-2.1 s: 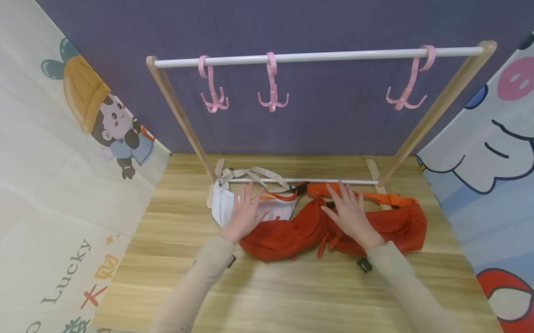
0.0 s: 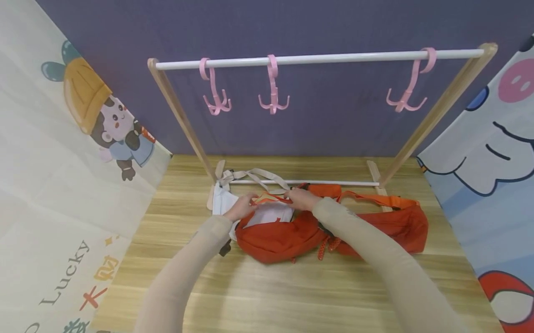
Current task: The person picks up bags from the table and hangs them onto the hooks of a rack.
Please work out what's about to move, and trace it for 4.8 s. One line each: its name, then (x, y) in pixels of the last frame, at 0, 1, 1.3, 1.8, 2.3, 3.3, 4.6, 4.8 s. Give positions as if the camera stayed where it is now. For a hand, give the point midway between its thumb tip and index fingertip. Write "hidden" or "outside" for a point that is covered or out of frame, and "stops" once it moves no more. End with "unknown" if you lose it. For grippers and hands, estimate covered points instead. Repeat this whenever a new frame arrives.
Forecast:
red crescent bag with orange strap: (279, 240) (280, 240) (279, 242) (281, 246) (279, 246) (266, 219) (244, 192) (235, 185)
left hand: (262, 202) (262, 209) (262, 210) (263, 209) (265, 203) (256, 172) (214, 125) (203, 118)
right hand: (288, 204) (290, 199) (293, 196) (295, 190) (300, 181) (296, 152) (265, 111) (257, 105)

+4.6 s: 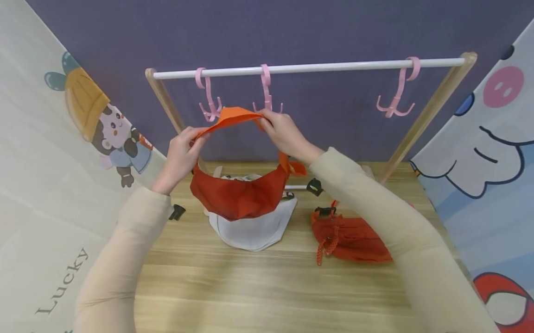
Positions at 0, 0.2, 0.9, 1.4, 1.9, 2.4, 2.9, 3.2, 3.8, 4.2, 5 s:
red crescent bag with orange strap: (239, 197) (230, 190) (217, 179) (217, 174) (217, 174) (218, 176) (220, 179) (221, 180) (223, 184) (226, 185) (230, 182)
left hand: (210, 132) (199, 125) (181, 117) (181, 115) (184, 116) (184, 118) (187, 124) (188, 126) (193, 131) (197, 135) (201, 140)
right hand: (259, 118) (251, 112) (235, 99) (235, 97) (235, 99) (236, 100) (238, 107) (239, 109) (244, 114) (246, 119) (244, 127)

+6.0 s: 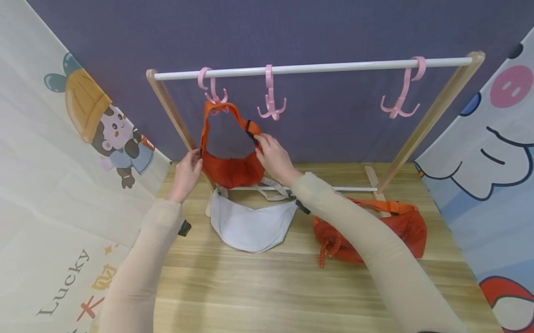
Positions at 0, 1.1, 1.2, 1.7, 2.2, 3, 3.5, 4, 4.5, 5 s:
white crescent bag: (253, 228) (253, 228) (253, 228) (253, 228) (252, 227) (255, 233) (258, 238) (260, 246) (263, 252) (262, 254)
left hand: (200, 154) (204, 188) (206, 190) (215, 195) (221, 200) (221, 214) (224, 222) (225, 232) (226, 239) (226, 239)
right hand: (257, 142) (288, 172) (289, 175) (288, 191) (285, 201) (287, 211) (291, 215) (293, 220) (294, 224) (295, 225)

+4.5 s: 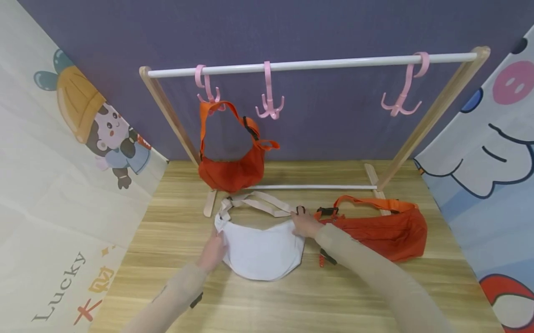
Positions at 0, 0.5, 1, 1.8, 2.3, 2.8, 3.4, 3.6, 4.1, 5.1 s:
white crescent bag: (262, 253) (261, 255) (262, 254) (261, 254) (261, 254) (259, 261) (261, 262) (262, 263) (263, 264) (269, 249)
left hand: (225, 240) (224, 240) (243, 217) (254, 204) (246, 207) (243, 209) (247, 208) (250, 206) (254, 206) (258, 188)
right hand: (294, 223) (295, 224) (290, 215) (283, 210) (283, 212) (284, 211) (285, 211) (285, 209) (286, 199) (286, 189)

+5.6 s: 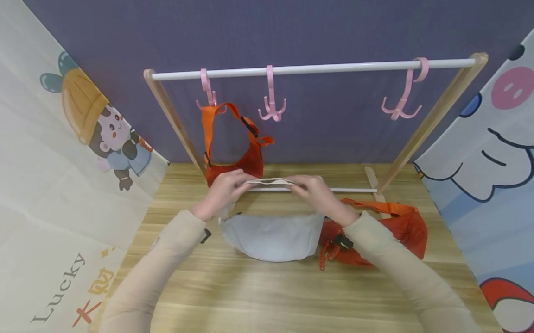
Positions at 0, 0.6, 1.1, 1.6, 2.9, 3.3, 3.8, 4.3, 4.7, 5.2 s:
white crescent bag: (273, 238) (277, 214) (278, 202) (281, 192) (280, 175) stops
left hand: (257, 183) (257, 167) (256, 147) (255, 124) (253, 106) (254, 110) (255, 115) (259, 118) stops
right hand: (288, 185) (296, 167) (300, 150) (301, 128) (296, 109) (297, 112) (296, 115) (299, 116) (298, 120) (301, 120)

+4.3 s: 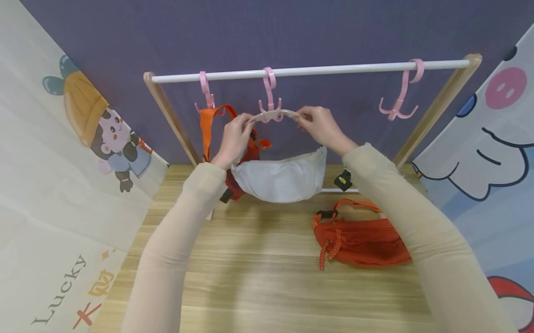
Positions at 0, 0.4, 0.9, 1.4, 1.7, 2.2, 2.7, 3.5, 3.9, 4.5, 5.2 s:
left hand: (258, 120) (259, 121) (259, 122) (258, 122) (256, 124) (254, 130) (260, 141) (278, 171) (295, 186) (310, 202) (320, 208)
right hand: (297, 117) (297, 121) (299, 121) (300, 120) (300, 119) (305, 121) (315, 131) (339, 162) (350, 175) (367, 188) (381, 200)

